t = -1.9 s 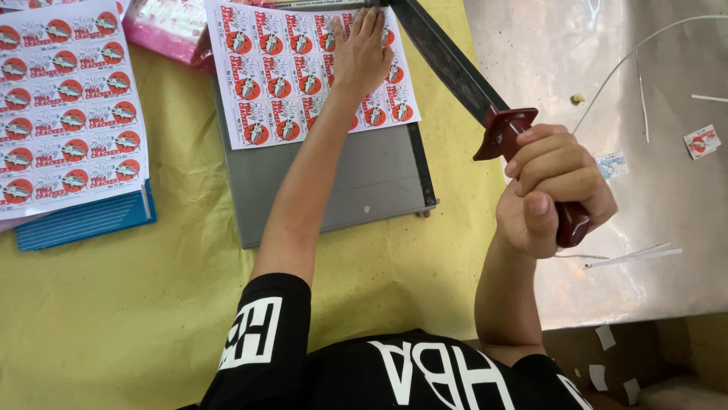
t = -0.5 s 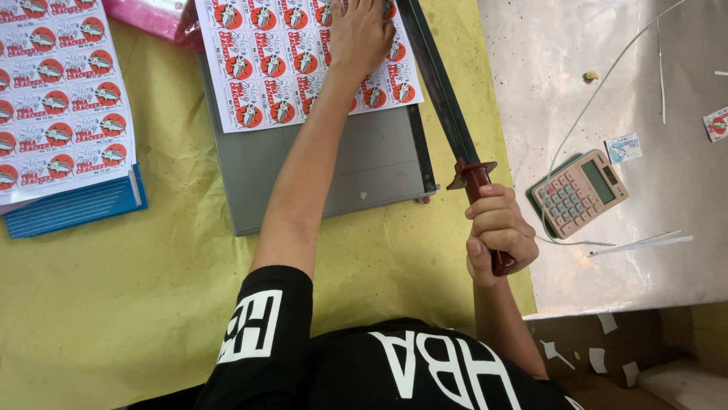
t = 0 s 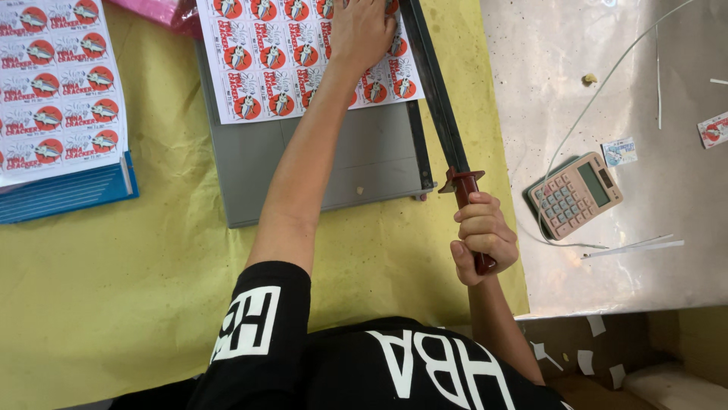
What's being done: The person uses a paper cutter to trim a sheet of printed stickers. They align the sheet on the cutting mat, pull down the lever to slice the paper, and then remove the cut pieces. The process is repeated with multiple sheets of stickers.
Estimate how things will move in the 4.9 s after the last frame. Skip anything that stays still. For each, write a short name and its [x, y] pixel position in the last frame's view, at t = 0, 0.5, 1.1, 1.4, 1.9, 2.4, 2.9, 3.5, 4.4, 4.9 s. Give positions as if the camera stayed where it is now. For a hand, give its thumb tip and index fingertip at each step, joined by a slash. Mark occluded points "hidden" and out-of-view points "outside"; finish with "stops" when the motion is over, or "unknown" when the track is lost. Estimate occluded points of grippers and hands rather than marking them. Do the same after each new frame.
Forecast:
paper cutter blade arm with dark red handle: [448, 134] [443, 135] [434, 133] [484, 121] [492, 98] [480, 96] [474, 98] [482, 90] [447, 115] [440, 120]
red and white printed sticker sheet: [313, 47] [311, 47] [313, 49] [303, 64] [329, 79] [339, 71] [342, 74] [342, 77] [346, 69] [347, 71]
right hand: [455, 239]/[466, 245] [451, 233]/[460, 224] [441, 240]/[449, 233] [512, 235]/[525, 193] [538, 176]/[535, 177] [523, 183]/[520, 184] [519, 189]/[515, 193] [528, 184]/[521, 188] [470, 229]/[475, 232] [456, 242]/[462, 244]

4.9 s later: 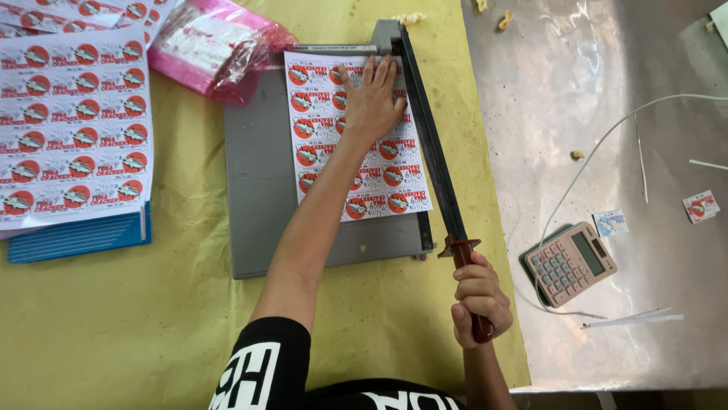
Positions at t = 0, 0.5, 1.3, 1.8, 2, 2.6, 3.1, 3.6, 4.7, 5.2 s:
paper cutter blade arm with dark red handle: [441, 188] [441, 191] [437, 195] [481, 185] [474, 180] [466, 182] [461, 189] [454, 196] [444, 201] [489, 174]
red and white printed sticker sheet: [356, 134] [358, 136] [362, 142] [328, 167] [309, 152] [333, 128] [332, 128] [331, 127] [333, 132] [321, 145]
left hand: [401, 99]/[389, 62] [403, 101]/[391, 63] [409, 131]/[390, 93] [384, 175]/[381, 141] [390, 130]/[384, 93] [402, 104]/[393, 73] [401, 101]/[392, 69] [401, 100]/[392, 68] [401, 100]/[391, 69] [404, 152]/[398, 111]
right hand: [456, 302]/[462, 303] [446, 301]/[455, 304] [447, 307]/[466, 277] [542, 292]/[563, 268] [546, 347]/[536, 278] [506, 284]/[509, 284] [497, 289]/[501, 288] [480, 297]/[484, 295] [447, 304]/[459, 310] [555, 314]/[552, 281]

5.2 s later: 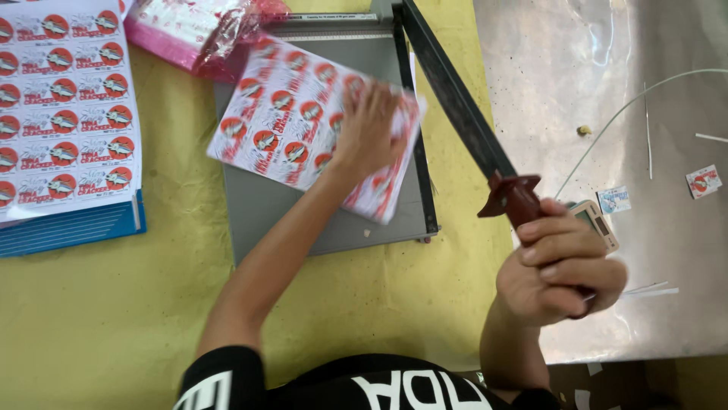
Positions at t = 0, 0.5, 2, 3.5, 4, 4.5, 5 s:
paper cutter blade arm with dark red handle: [491, 157] [497, 159] [451, 175] [441, 180] [441, 178] [502, 160] [512, 144]
red and white printed sticker sheet: [317, 126] [349, 134] [356, 120] [358, 118] [360, 119] [360, 118] [396, 124]
left hand: [404, 134]/[398, 90] [394, 99]/[391, 64] [401, 81]/[388, 41] [401, 112]/[390, 71] [407, 112]/[393, 73] [379, 95]/[370, 55] [395, 94]/[381, 55]
right hand: [556, 303]/[554, 269] [562, 273]/[555, 263] [479, 305]/[482, 301] [448, 296]/[476, 254] [447, 287]/[471, 252] [570, 275]/[580, 224] [569, 227]/[575, 225]

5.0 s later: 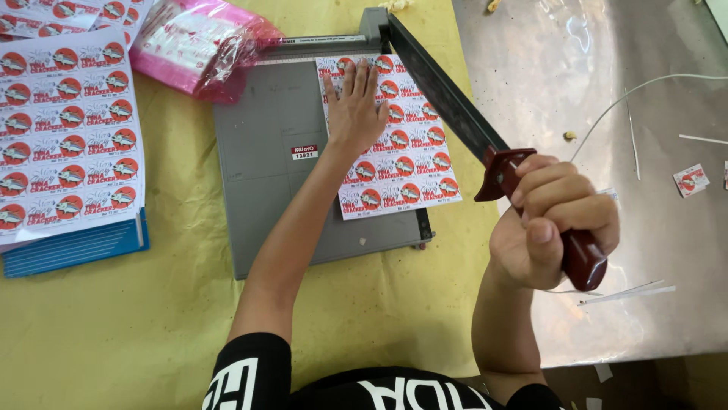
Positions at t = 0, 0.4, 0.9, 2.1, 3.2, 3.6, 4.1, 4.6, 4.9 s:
paper cutter blade arm with dark red handle: [489, 148] [477, 155] [471, 155] [436, 173] [430, 178] [436, 184] [474, 157] [504, 130] [487, 141]
red and white printed sticker sheet: [387, 134] [386, 122] [387, 124] [388, 121] [384, 118] [383, 122] [375, 118] [411, 127] [410, 119]
left hand: [384, 105]/[370, 69] [384, 93]/[371, 57] [384, 95]/[371, 58] [385, 93]/[372, 55] [390, 93]/[374, 55] [391, 94]/[375, 56] [381, 88]/[367, 53] [383, 94]/[370, 56] [380, 87]/[367, 51]
right hand: [544, 224]/[553, 222] [520, 230]/[531, 236] [519, 236]/[525, 239] [452, 283]/[461, 288] [437, 285]/[450, 292] [436, 284]/[451, 292] [550, 265]/[540, 249] [607, 172]/[597, 189] [568, 207]/[561, 217]

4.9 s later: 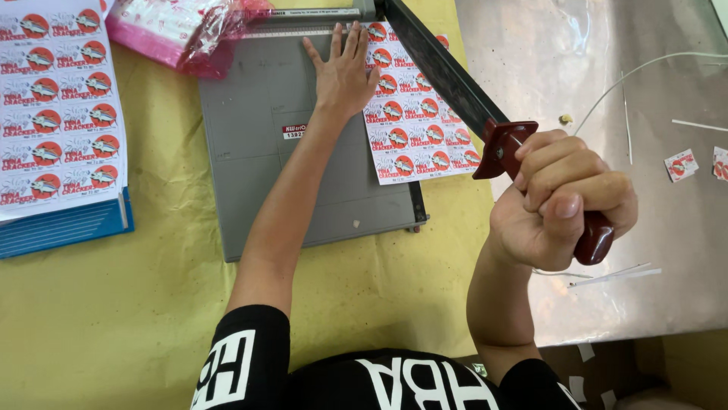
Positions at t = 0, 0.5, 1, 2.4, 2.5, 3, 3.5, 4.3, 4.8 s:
paper cutter blade arm with dark red handle: [489, 123] [475, 139] [454, 155] [433, 166] [434, 167] [432, 170] [432, 169] [486, 125] [482, 120]
red and white printed sticker sheet: [405, 102] [402, 103] [401, 101] [398, 98] [397, 98] [395, 98] [397, 98] [405, 108] [316, 103]
left hand: [374, 68]/[361, 29] [375, 68]/[362, 30] [377, 67]/[362, 30] [400, 142]/[377, 66] [400, 142]/[378, 66] [397, 146]/[376, 66] [399, 155]/[376, 65] [438, 177]/[444, 153] [317, 133]/[329, 97]
right hand: [572, 191]/[563, 203] [540, 219]/[534, 222] [494, 260]/[491, 260] [444, 263]/[452, 251] [443, 262]/[449, 253] [438, 266]/[444, 259] [438, 263]/[446, 255] [550, 209]/[545, 198] [541, 182]/[540, 183]

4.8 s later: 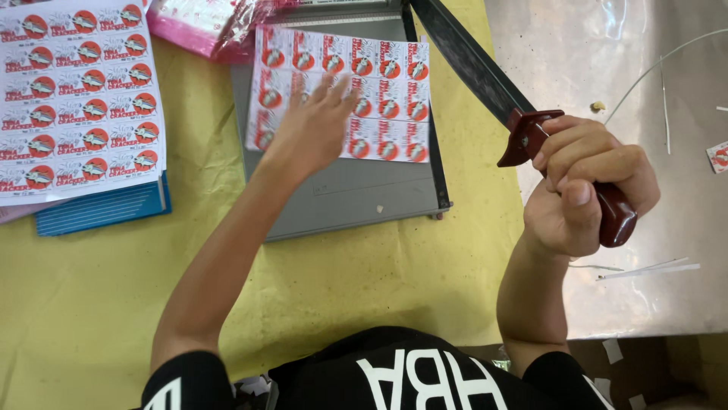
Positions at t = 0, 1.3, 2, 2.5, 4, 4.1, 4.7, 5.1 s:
paper cutter blade arm with dark red handle: [512, 112] [492, 110] [499, 118] [485, 116] [466, 132] [462, 135] [449, 147] [446, 151]
red and white printed sticker sheet: [339, 96] [343, 90] [357, 92] [355, 68] [354, 67] stops
left hand: [340, 125]/[352, 89] [395, 81]/[382, 44] [399, 86]/[389, 47] [393, 56]/[387, 22] [396, 59]/[389, 23] unknown
right hand: [575, 177]/[574, 178] [482, 259]/[471, 247] [546, 208]/[558, 181] [530, 204]/[529, 208] [491, 229]/[496, 231] [483, 234]/[488, 237] [456, 247]/[468, 255] [447, 251]/[460, 259]

